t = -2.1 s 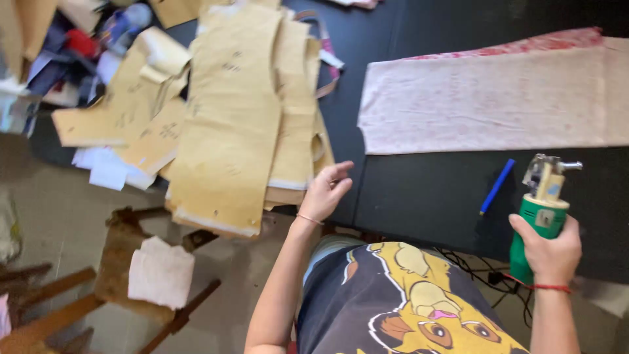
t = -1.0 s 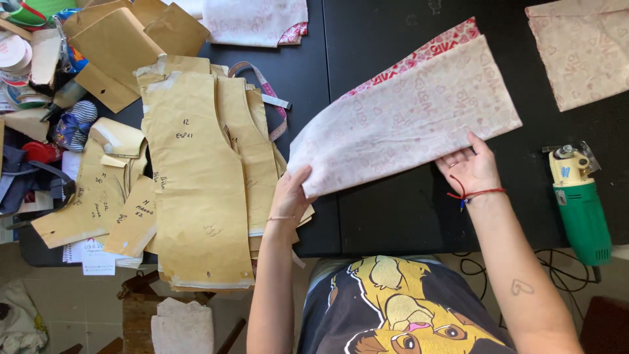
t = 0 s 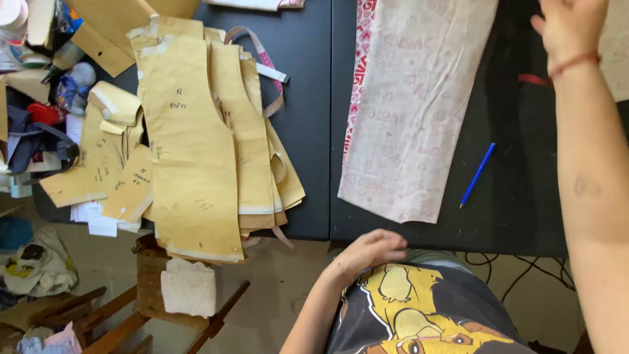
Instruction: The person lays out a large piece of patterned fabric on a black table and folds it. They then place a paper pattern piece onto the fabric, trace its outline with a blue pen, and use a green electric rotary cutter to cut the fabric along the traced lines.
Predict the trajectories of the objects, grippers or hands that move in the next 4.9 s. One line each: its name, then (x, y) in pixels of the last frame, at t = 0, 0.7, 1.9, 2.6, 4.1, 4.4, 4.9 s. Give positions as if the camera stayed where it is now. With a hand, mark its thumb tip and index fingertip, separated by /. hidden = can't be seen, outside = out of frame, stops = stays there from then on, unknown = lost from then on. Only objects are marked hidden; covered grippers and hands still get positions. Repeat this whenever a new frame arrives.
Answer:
green electric rotary cutter: hidden (591, 212) (330, 236) (338, 209) (343, 258) (336, 250) (336, 226)
left hand: (398, 236)/(398, 238) (353, 177)/(358, 175) (335, 188)/(332, 189) (335, 187)/(329, 186) (358, 166)/(359, 148) (341, 191)/(337, 184) (333, 184)/(329, 183)

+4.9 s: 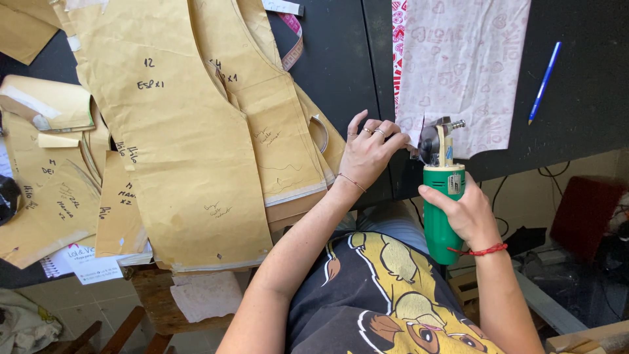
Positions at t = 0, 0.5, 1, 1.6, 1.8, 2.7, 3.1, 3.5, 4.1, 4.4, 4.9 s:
green electric rotary cutter: (443, 189) (454, 149) (466, 107) (449, 110) (432, 116) (421, 53) (426, 20) outside outside outside outside
narrow red and pink printed fabric strip: hidden (401, 67) (398, 35) (394, 8) (392, 12) (387, 10) (382, 4) outside outside outside outside
left hand: (408, 140)/(401, 140) (407, 136)/(397, 140) (410, 139)/(399, 139) (358, 111)/(370, 98) (350, 115)/(360, 102) (358, 140)/(361, 134) (356, 135)/(361, 140) stops
right hand: (417, 189)/(442, 181) (425, 154)/(443, 147) (443, 119)/(450, 103) (417, 120)/(440, 105) (398, 118)/(424, 110) (388, 48)/(407, 63) (400, 18)/(410, 40) outside/(414, 4) outside outside outside

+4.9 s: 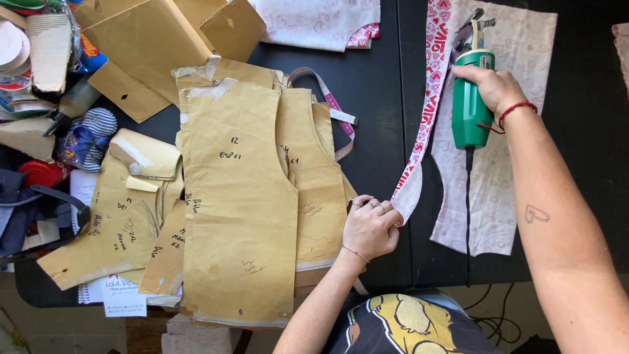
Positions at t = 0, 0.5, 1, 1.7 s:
green electric rotary cutter: (474, 79) (476, 63) (482, 42) (484, 25)
right hand: (456, 70)/(460, 84) (459, 52)/(464, 66) (464, 34)/(470, 49) (466, 13)/(473, 24)

